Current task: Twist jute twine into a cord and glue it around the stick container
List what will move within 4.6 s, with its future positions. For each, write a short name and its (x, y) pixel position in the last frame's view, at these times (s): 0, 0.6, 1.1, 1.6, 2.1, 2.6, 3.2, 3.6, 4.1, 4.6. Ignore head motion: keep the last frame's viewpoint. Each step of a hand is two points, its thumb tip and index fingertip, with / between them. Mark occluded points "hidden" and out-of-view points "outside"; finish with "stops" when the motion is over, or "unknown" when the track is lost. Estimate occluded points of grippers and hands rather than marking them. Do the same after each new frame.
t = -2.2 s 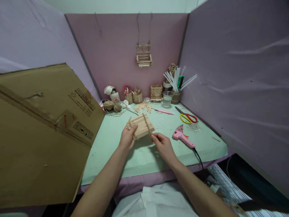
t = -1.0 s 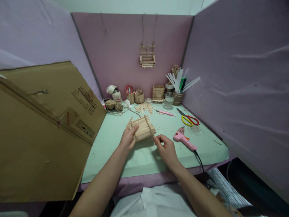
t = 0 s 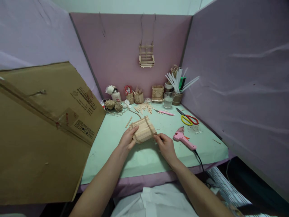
wooden popsicle stick container: (144, 130) (144, 130) (150, 134) (152, 131) (155, 129) (156, 132) (155, 131) (155, 131) (152, 129) (144, 124)
twisted jute cord: (154, 136) (157, 136) (164, 141) (163, 137) (167, 137) (167, 115) (159, 123) (159, 123) (157, 122) (150, 116)
left hand: (140, 125)/(141, 122) (138, 124)/(140, 123) (142, 129)/(145, 130) (148, 132)/(146, 120) (155, 141)/(150, 119) (154, 143)/(158, 124) (155, 141)/(149, 116) (155, 141)/(150, 116) (152, 138)/(147, 115) (145, 131)/(137, 111)
right hand: (155, 135)/(156, 141) (158, 133)/(157, 138) (161, 137)/(156, 129) (162, 135)/(158, 129) (167, 137)/(169, 143) (167, 105)/(160, 108) (184, 136)/(186, 134) (176, 137)/(178, 135) (173, 138)/(173, 142) (227, 161)/(222, 152)

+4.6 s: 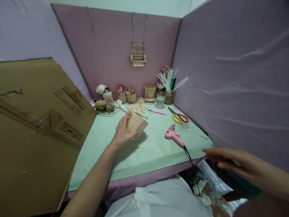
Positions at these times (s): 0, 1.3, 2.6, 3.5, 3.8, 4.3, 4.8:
wooden popsicle stick container: (136, 124) (141, 130) stops
pink hot glue gun: (174, 136) (149, 141) (149, 141) (151, 142) stops
left hand: (137, 132)/(128, 111) (143, 140)/(141, 121) stops
right hand: (212, 156)/(207, 147) (155, 148)/(151, 141) (153, 148)/(150, 143) (155, 148)/(151, 143) (155, 148)/(151, 144) (156, 149)/(152, 145) (155, 150)/(152, 147)

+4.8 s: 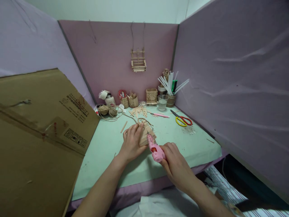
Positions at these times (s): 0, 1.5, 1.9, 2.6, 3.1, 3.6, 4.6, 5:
twisted jute cord: (145, 119) (141, 118) (141, 118) (141, 119) (146, 122) (162, 129) (160, 149) (161, 146)
pink hot glue gun: (156, 149) (156, 152) (156, 152) (177, 139) (179, 142) stops
right hand: (160, 156)/(156, 152) (160, 158)/(158, 156) (159, 159)/(158, 157) (173, 141)/(177, 134) (146, 127)/(147, 129) (160, 137)/(163, 138) (161, 148)/(163, 151) (160, 145)/(160, 147)

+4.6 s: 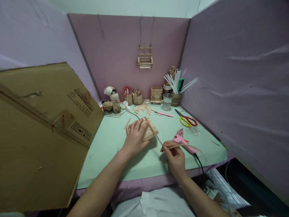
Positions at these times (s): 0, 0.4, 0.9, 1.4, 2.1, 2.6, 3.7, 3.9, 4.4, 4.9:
twisted jute cord: (164, 146) (165, 144) (181, 153) stops
left hand: (148, 140)/(149, 122) (148, 138)/(145, 120) (148, 137)/(145, 119) (150, 138)/(147, 123) (151, 139)/(149, 124) (151, 139)/(148, 124) (151, 141)/(152, 128) (151, 141)/(152, 128) (150, 139)/(148, 125) (150, 140)/(149, 125)
right hand: (165, 146)/(166, 149) (164, 143)/(164, 145) (152, 157)/(153, 160) (153, 128)/(156, 126) (156, 128)/(157, 128) (157, 132)/(156, 129) (156, 130)/(158, 129) (156, 130)/(157, 129) (157, 134)/(158, 128) (156, 133)/(156, 129)

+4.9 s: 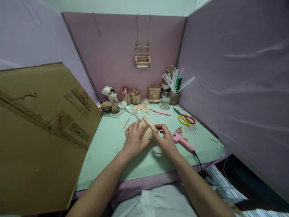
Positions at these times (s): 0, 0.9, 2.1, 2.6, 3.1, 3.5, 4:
wooden popsicle stick container: (148, 130) (145, 131) (144, 131) (145, 131) (141, 133) (141, 131) (148, 131)
twisted jute cord: (158, 151) (153, 135) (150, 131) (150, 131) (154, 145) (158, 146) (152, 159)
left hand: (148, 139)/(148, 124) (146, 138)/(147, 132) (146, 138)/(147, 133) (146, 138)/(147, 132) (142, 140)/(134, 119) (139, 143)/(135, 118) (136, 125)/(133, 119)
right hand: (154, 132)/(154, 128) (153, 136)/(151, 130) (153, 135)/(149, 133) (153, 134)/(150, 133) (153, 132)/(152, 127) (157, 139)/(157, 121) (146, 142)/(160, 125)

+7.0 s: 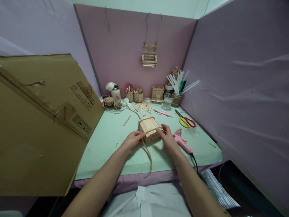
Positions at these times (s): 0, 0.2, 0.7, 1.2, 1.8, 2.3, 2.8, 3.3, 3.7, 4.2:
wooden popsicle stick container: (150, 128) (151, 128) (150, 128) (148, 130) (155, 127) (155, 126) (154, 126) (154, 126) (153, 125) (152, 122)
twisted jute cord: (147, 151) (147, 152) (146, 152) (141, 148) (145, 138) (153, 124) stops
left hand: (147, 132)/(144, 137) (148, 132)/(145, 137) (148, 132)/(146, 137) (148, 132)/(146, 130) (155, 124)/(155, 124) (152, 124)/(154, 122) (151, 125)/(152, 124) (150, 125)/(152, 125) (151, 125)/(152, 125) (149, 125)/(150, 125)
right hand: (158, 129)/(161, 124) (150, 135)/(162, 123) (148, 135)/(161, 123) (153, 131)/(157, 126) (161, 124)/(158, 129) (152, 133)/(162, 123) (155, 132)/(162, 120) (163, 127)/(158, 122) stops

